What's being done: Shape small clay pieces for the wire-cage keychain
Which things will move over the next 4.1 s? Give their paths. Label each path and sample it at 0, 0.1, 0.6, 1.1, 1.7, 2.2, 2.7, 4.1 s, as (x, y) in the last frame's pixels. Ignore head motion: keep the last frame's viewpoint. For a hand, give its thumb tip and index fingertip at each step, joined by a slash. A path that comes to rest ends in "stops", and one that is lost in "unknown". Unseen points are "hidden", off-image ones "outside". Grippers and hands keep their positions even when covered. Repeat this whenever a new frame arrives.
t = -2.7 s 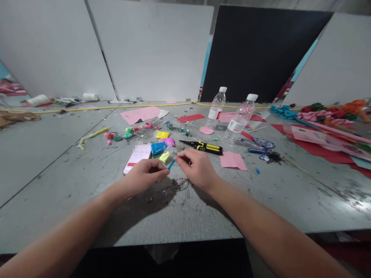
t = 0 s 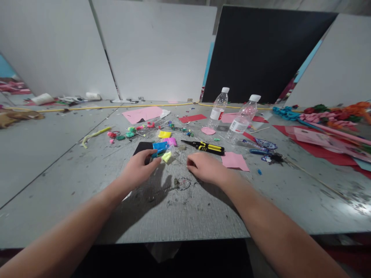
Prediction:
small teal-blue clay piece: (155, 155) (155, 157) (169, 170) (171, 169) (173, 164) stops
left hand: (162, 160)/(160, 154) (162, 160)/(160, 155) (175, 174)/(177, 174) (172, 171)/(172, 165) (172, 169)/(172, 168) (172, 167)/(171, 168) (174, 171)/(170, 170) (173, 165)/(170, 163)
right hand: (184, 166)/(188, 168) (187, 167)/(189, 170) (172, 174)/(171, 177) (170, 172)/(170, 174) (169, 168)/(173, 164) (170, 169)/(169, 173) (170, 172)/(168, 173) (173, 167)/(169, 173)

